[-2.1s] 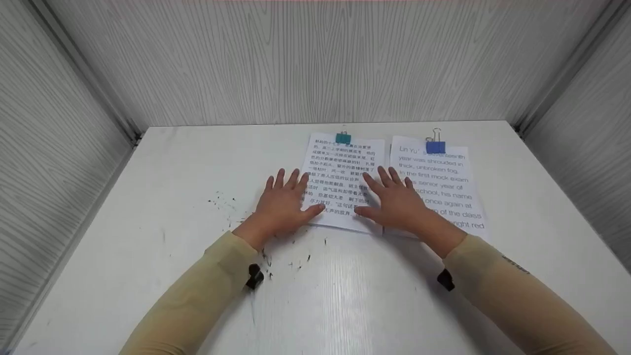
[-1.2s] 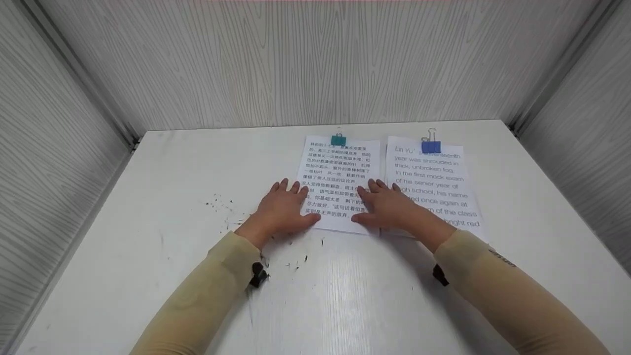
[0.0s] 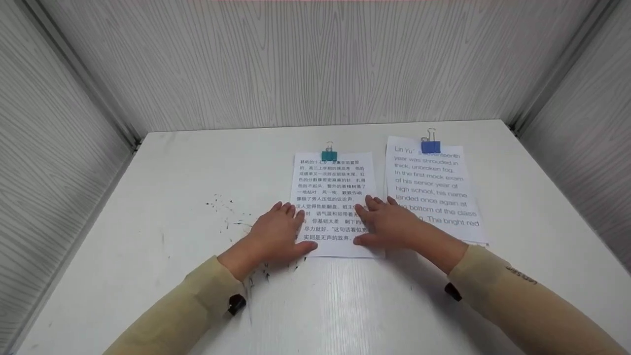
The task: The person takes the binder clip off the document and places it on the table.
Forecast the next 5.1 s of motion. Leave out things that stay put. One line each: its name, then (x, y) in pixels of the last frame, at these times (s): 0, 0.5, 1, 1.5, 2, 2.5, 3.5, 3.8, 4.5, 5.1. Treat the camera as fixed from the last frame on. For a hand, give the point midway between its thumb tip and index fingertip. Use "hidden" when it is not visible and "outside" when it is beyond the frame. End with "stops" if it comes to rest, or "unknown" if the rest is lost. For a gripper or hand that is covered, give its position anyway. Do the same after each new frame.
Chinese text document: (334, 202) (332, 210) (331, 219) (329, 229) (327, 239) stops
teal binder clip: (329, 156) (325, 162) (323, 169) (319, 175) (317, 182) stops
left hand: (305, 222) (305, 233) (304, 244) (302, 256) (302, 268) (302, 271) stops
right hand: (352, 219) (351, 227) (351, 238) (350, 247) (352, 256) (349, 245) (350, 176) (351, 178) (348, 174) (347, 183)

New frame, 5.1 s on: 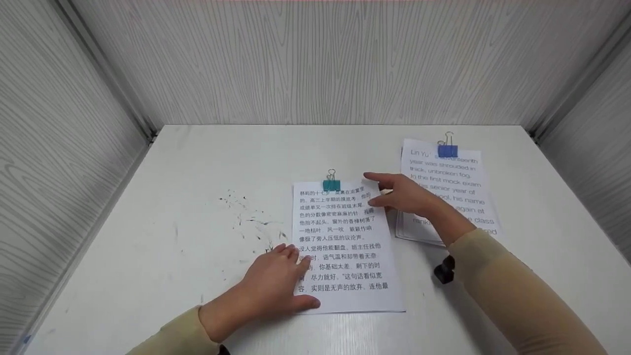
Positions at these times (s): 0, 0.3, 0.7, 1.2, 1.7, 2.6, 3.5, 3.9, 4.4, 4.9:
Chinese text document: (340, 243) (340, 243) (339, 239) (342, 244) (344, 254) (341, 260) (337, 257) (331, 250) (336, 252) (341, 248)
teal binder clip: (331, 184) (331, 184) (328, 179) (327, 177) (326, 182) (320, 186) (318, 179) (308, 168) (274, 155) (225, 177)
left hand: (310, 275) (311, 274) (310, 273) (309, 185) (314, 161) (316, 165) (311, 162) (297, 152) (256, 143) (214, 161)

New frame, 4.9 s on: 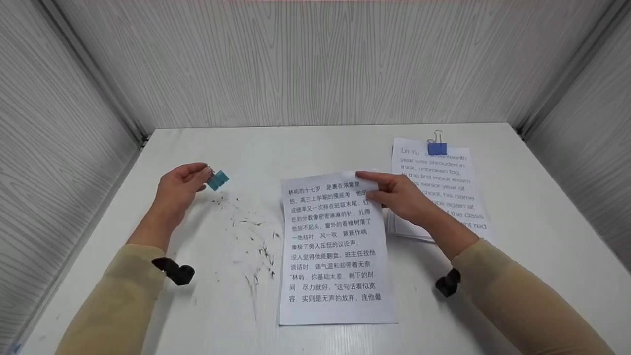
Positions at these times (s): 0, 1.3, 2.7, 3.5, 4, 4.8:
Chinese text document: (334, 247) (335, 243) (330, 239) (333, 239) (321, 226) (292, 214)
teal binder clip: (217, 179) (203, 198) stops
left hand: (206, 163) (194, 179) (296, 227) (306, 256) (295, 243) (267, 231)
right hand: (356, 180) (356, 179) (359, 171) (362, 263) (349, 250) (318, 235)

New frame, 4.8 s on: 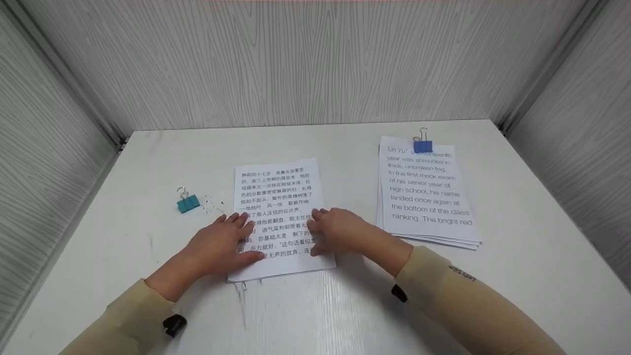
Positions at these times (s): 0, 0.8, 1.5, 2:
Chinese text document: (279, 216) (252, 218) stops
left hand: (254, 234) (228, 236) (223, 236) (229, 233)
right hand: (307, 237) (280, 239) (282, 227) (376, 194)

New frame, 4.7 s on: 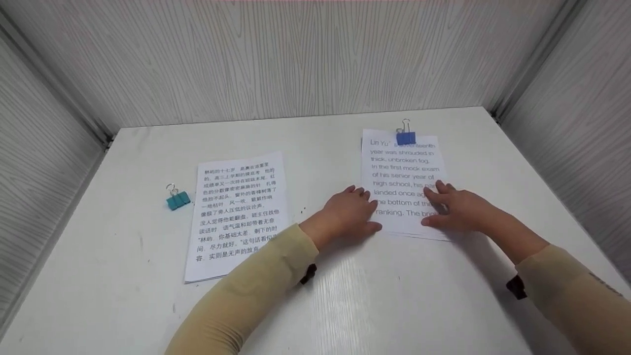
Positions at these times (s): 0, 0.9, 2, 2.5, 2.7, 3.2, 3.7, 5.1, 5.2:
English text document: (405, 182) (375, 196) (348, 220) stops
blue binder clip: (405, 138) (373, 149) (348, 166) stops
left hand: (373, 210) (345, 229) (321, 260) (319, 233) (312, 192) (301, 159) (303, 163) (315, 166) (315, 167)
right hand: (418, 200) (391, 216) (370, 241) (366, 244) stops

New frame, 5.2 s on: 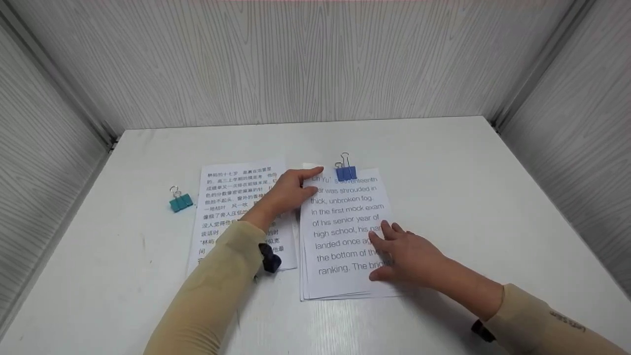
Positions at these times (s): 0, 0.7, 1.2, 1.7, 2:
English text document: (346, 229) (347, 227) (352, 232) (357, 235) (360, 240)
blue binder clip: (346, 174) (348, 169) (349, 167) (356, 165) (362, 169)
right hand: (366, 250) (367, 250) (377, 213) (388, 141) (379, 129)

